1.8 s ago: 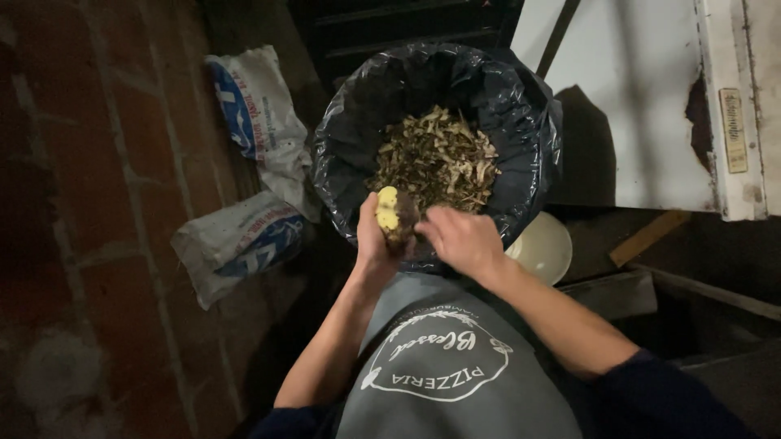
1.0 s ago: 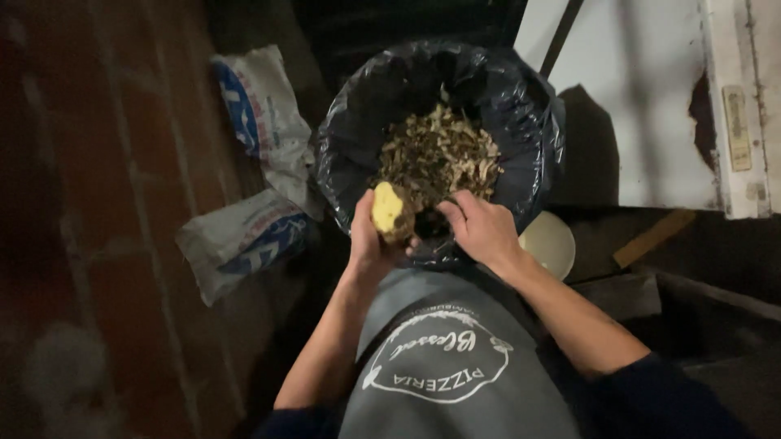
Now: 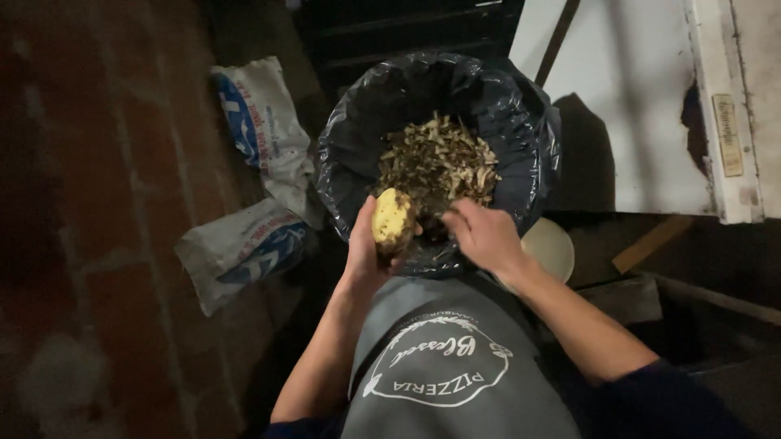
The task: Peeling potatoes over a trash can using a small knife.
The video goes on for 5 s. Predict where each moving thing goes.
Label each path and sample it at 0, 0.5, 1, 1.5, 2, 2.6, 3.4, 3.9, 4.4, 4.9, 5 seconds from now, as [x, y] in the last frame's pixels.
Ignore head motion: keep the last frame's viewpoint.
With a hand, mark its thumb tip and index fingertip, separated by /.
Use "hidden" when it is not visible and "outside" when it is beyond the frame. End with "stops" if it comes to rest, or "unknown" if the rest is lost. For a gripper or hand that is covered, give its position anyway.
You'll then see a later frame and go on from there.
small oval potato: [392, 219] [392, 224] [392, 237] [397, 221] [380, 220] [367, 216] [387, 222] [390, 224] [387, 201] [396, 223] [400, 227]
small peeling knife: [436, 217] [424, 219] [439, 213] [410, 223] [436, 202] [413, 221] [427, 209] [423, 201] [437, 195] [423, 205] [414, 204]
left hand: [371, 199]/[409, 210] [372, 203]/[411, 215] [374, 209]/[413, 221] [376, 198]/[410, 210] [357, 197]/[397, 206] [350, 195]/[381, 210] [368, 196]/[401, 206] [372, 203]/[403, 209] [367, 184]/[389, 183] [387, 230]/[405, 203] [398, 253]/[415, 226]
right hand: [446, 212]/[453, 208] [435, 219]/[443, 214] [444, 215]/[452, 211] [416, 234]/[429, 223] [441, 209]/[458, 215] [421, 227]/[432, 229] [437, 205]/[446, 205] [430, 212]/[446, 211] [444, 193]/[452, 201] [440, 191]/[427, 204] [430, 190]/[423, 203]

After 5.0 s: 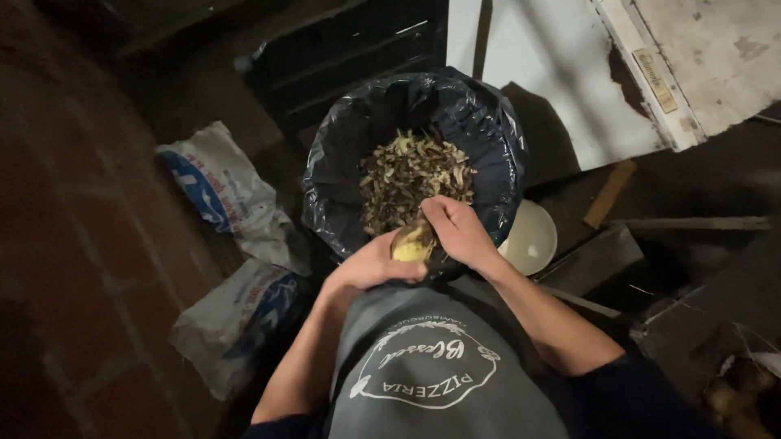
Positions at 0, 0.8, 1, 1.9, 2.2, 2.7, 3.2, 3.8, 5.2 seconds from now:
small oval potato: [412, 244] [399, 236] [398, 232] [396, 224] [394, 214] [391, 228] [389, 224] [391, 236] [397, 232]
small peeling knife: [417, 219] [430, 213] [419, 215] [413, 233] [417, 214] [407, 221] [399, 214] [409, 226] [421, 211]
left hand: [419, 267]/[423, 239] [406, 249]/[390, 219] [404, 246]/[389, 215] [408, 237]/[388, 216] [414, 236]/[395, 209] [408, 231]/[396, 213] [390, 221]/[392, 210] [369, 222]/[400, 226] [377, 211]/[404, 218]
right hand: [429, 202]/[424, 216] [434, 217]/[448, 221] [425, 221]/[442, 220] [431, 216]/[443, 217] [430, 220]/[436, 215] [426, 230]/[433, 220] [417, 229]/[424, 218] [426, 237]/[429, 222] [428, 220]/[436, 221]

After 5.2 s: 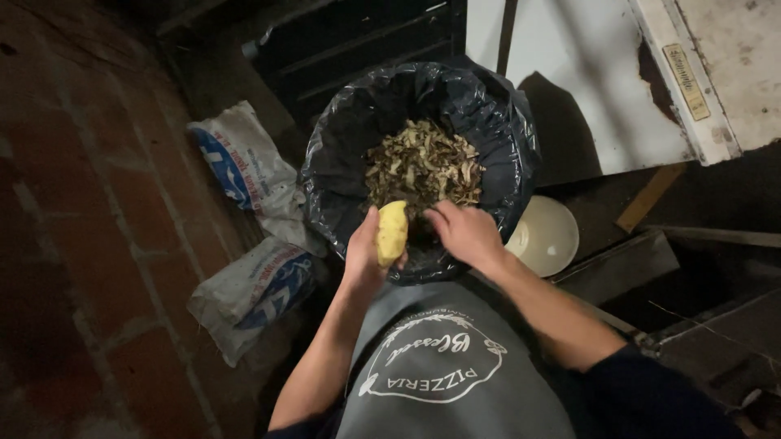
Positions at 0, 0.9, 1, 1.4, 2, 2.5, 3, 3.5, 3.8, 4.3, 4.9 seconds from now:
small oval potato: [392, 233] [375, 229] [376, 228] [378, 231] [382, 230] [382, 234] [386, 239] [403, 245] [397, 258] [378, 250] [374, 244]
small peeling knife: [420, 212] [402, 228] [392, 225] [399, 217] [401, 219] [414, 197] [419, 223] [430, 226] [421, 246] [424, 212] [392, 242]
left hand: [372, 210]/[400, 219] [354, 209]/[383, 210] [351, 208]/[384, 208] [357, 206]/[384, 213] [352, 206]/[395, 212] [351, 205]/[394, 213] [358, 214]/[399, 222] [374, 218]/[416, 227] [373, 229]/[413, 236] [359, 222]/[397, 236] [354, 217]/[391, 240]
right hand: [425, 223]/[435, 222] [413, 229]/[425, 225] [406, 237]/[417, 231] [407, 223]/[420, 220] [411, 227]/[422, 222] [419, 209]/[432, 207] [428, 216]/[445, 217] [437, 234]/[445, 223] [439, 247]/[441, 234] [432, 228]/[439, 224] [396, 249]/[414, 250]

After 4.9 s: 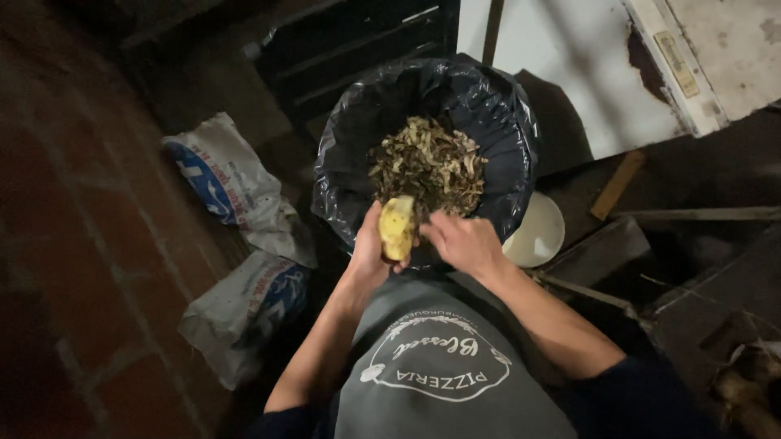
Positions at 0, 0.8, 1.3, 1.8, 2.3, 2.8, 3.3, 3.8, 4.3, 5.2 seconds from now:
small oval potato: [397, 228] [475, 218] [628, 280] [514, 233] [514, 233] [514, 233] [514, 233] hidden hidden hidden
large long potato: hidden hidden [739, 383] [739, 383] [724, 370] [730, 397] [756, 360] [517, 296] [439, 264] [442, 238]
small peeling knife: [416, 223] [583, 287] [666, 301] [780, 408] outside outside [770, 411] [554, 301] [461, 242] [477, 192]
left hand: [375, 202]/[413, 223] [483, 237]/[477, 190] [628, 305]/[637, 260] [755, 385]/[778, 357] [717, 374]/[684, 356] [742, 391]/[703, 375] [749, 316]/outside [491, 267]/[525, 270] [407, 237]/[441, 241] [407, 228]/[435, 212]
right hand: [422, 230]/[438, 230] [592, 300]/[595, 323] [666, 325]/[650, 327] [780, 429]/[755, 422] outside outside outside/[759, 416] [571, 318]/[566, 300] [467, 248]/[477, 235] [486, 187]/[490, 185]

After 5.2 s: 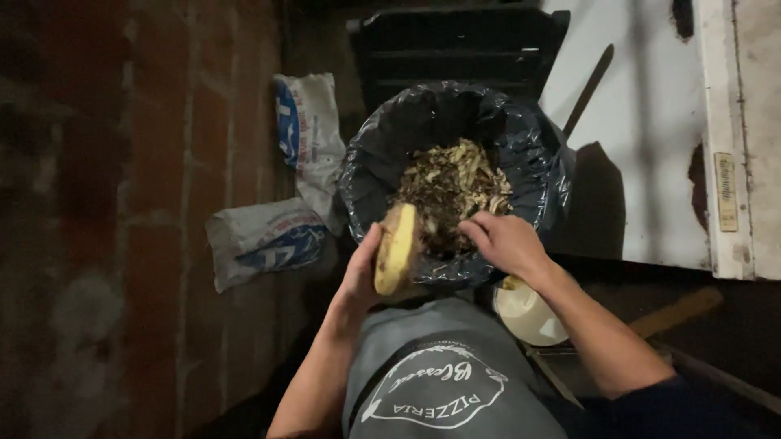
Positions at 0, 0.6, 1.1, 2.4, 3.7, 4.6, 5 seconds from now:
large long potato: [397, 249] [408, 240] [380, 220] [399, 226] [387, 211] [389, 218] [388, 226]
small peeling knife: [454, 228] [438, 217] [434, 200] [417, 218] [423, 226] [395, 226] [421, 216]
left hand: [373, 226]/[410, 227] [393, 208]/[426, 224] [377, 204]/[399, 193] [385, 195]/[417, 217] [368, 182]/[408, 198] [369, 186]/[405, 199] [368, 191]/[407, 205]
right hand: [462, 227]/[471, 229] [438, 222]/[451, 227] [439, 204]/[447, 212] [421, 231]/[435, 226] [425, 238]/[438, 236] [406, 245]/[423, 240] [425, 219]/[442, 224]

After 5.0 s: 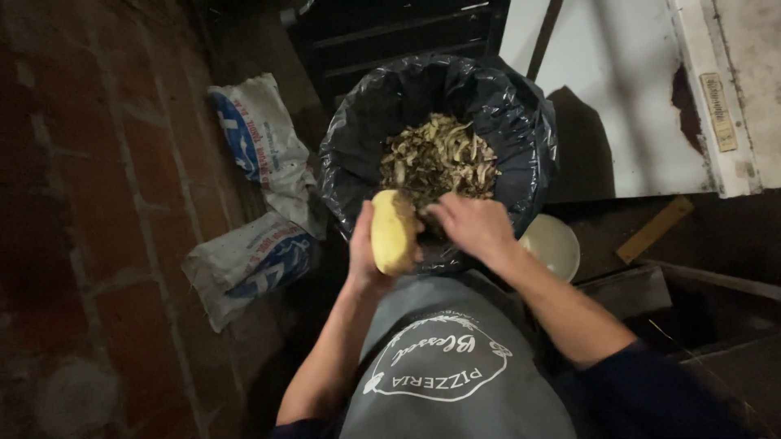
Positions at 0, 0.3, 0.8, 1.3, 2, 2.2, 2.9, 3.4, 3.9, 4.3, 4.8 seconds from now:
large long potato: [394, 232] [393, 226] [395, 237] [386, 224] [380, 215] [381, 214] [389, 224] [398, 230] stops
small peeling knife: [422, 211] [439, 216] [416, 205] [398, 237] [419, 217] [395, 237] [401, 221] [440, 209] [426, 210] [444, 213] [424, 204]
left hand: [362, 200]/[406, 205] [359, 197]/[409, 199] [370, 203]/[416, 215] [358, 196]/[400, 202] [353, 192]/[394, 196] [350, 194]/[386, 191] [358, 198]/[397, 201] [374, 199]/[413, 203] [381, 198]/[419, 207] [384, 203]/[421, 210] [381, 197]/[417, 207]
right hand: [427, 213]/[445, 214] [446, 212]/[452, 204] [424, 210]/[439, 210] [417, 253]/[428, 239] [430, 224]/[442, 218] [409, 254]/[425, 242] [420, 237]/[433, 228] [450, 207]/[457, 206] [433, 219]/[445, 211] [452, 212]/[456, 211] [432, 216]/[444, 207]

